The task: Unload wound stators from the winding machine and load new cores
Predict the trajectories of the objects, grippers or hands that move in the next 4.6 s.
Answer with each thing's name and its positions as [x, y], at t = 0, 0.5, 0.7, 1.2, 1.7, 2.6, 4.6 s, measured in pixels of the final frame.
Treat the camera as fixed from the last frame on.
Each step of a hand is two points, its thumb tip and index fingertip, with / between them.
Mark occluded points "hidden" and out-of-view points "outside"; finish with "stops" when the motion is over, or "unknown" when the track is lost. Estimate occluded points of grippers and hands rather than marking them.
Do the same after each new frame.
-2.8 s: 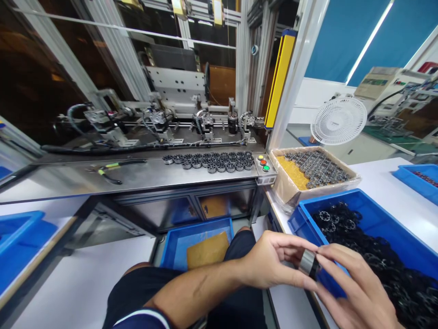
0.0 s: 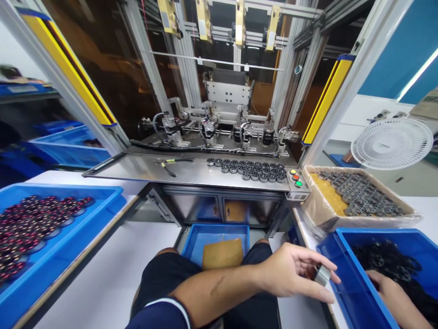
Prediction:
silver metal stator core: [322, 275] [337, 289] [346, 298] [342, 291] [349, 304] [346, 305] [222, 170]
black plastic insulator cap: [315, 271] [328, 283] [336, 291] [334, 286] [341, 296] [339, 298] hidden
black plastic insulator cap: hidden [369, 296] [363, 311] [354, 299] [361, 313] [357, 314] hidden
left hand: [334, 324]/[335, 271] outside/[349, 281] outside/[359, 293] outside/[355, 285] outside/[365, 297] outside/[360, 297] [237, 169]/[237, 162]

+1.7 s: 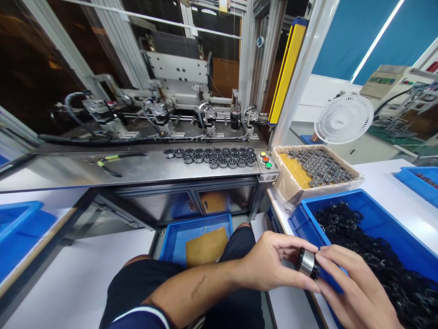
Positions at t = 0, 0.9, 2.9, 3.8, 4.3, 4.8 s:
silver metal stator core: [307, 262] [305, 264] [185, 161] [178, 159] stops
silver metal stator core: hidden hidden hidden hidden [288, 205] [296, 257]
left hand: [321, 317]/[319, 253] [314, 318]/[316, 254] [200, 157]/[199, 149] [301, 160]/[297, 156] [296, 222]/[295, 198] [302, 311]/[305, 249]

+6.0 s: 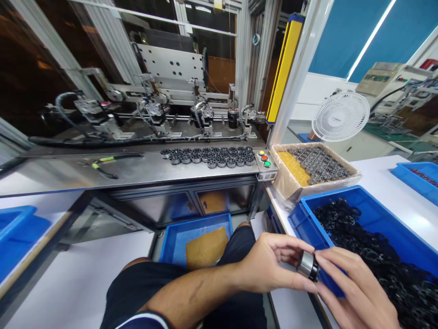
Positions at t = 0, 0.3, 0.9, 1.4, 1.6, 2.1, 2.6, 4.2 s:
silver metal stator core: [306, 264] [306, 264] [300, 244] [290, 254] [293, 245] [310, 266] [307, 263] [305, 266]
black plastic insulator cap: [314, 270] [313, 269] [302, 251] [283, 253] [287, 242] [303, 262] [300, 260] [298, 263]
left hand: [317, 320]/[315, 253] [317, 322]/[316, 253] [304, 249]/[308, 236] [305, 287]/[305, 243] [304, 273]/[305, 235] [325, 325]/[323, 254] [321, 319]/[317, 252] [315, 321]/[318, 259]
right hand: [321, 275]/[314, 263] [324, 276]/[314, 265] [353, 221]/[358, 220] [357, 229]/[370, 234] [353, 222]/[351, 217] [331, 270]/[320, 265] [326, 272]/[318, 264] [322, 278]/[311, 265]

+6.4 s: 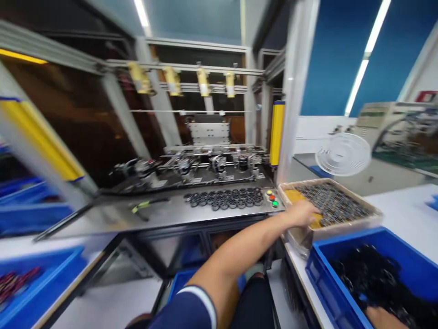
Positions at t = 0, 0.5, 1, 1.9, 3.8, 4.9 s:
silver metal stator core: hidden hidden [298, 225] [318, 325] [305, 311] [309, 325]
black plastic insulator cap: hidden hidden hidden outside [297, 307] [302, 321]
left hand: [316, 220]/[317, 217] [323, 224]/[318, 223] [320, 237]/[317, 225] outside/[332, 313] outside/[321, 296] outside/[327, 314]

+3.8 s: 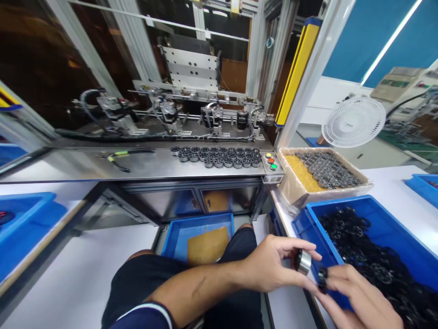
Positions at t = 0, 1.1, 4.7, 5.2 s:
silver metal stator core: [305, 262] [310, 274] hidden hidden
black plastic insulator cap: [297, 259] [302, 270] hidden hidden
left hand: [321, 309]/[320, 250] outside/[326, 266] unknown
right hand: [320, 288]/[321, 290] [331, 287]/[321, 276] [115, 167]/[112, 149] unknown

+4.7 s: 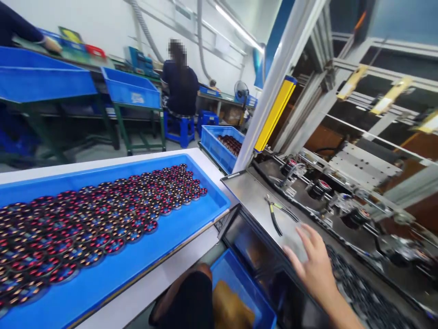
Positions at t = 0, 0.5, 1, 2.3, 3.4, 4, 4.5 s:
green and black handled pliers: [276, 209] [276, 209] [273, 212] [278, 164] [321, 168] [316, 189] [320, 185]

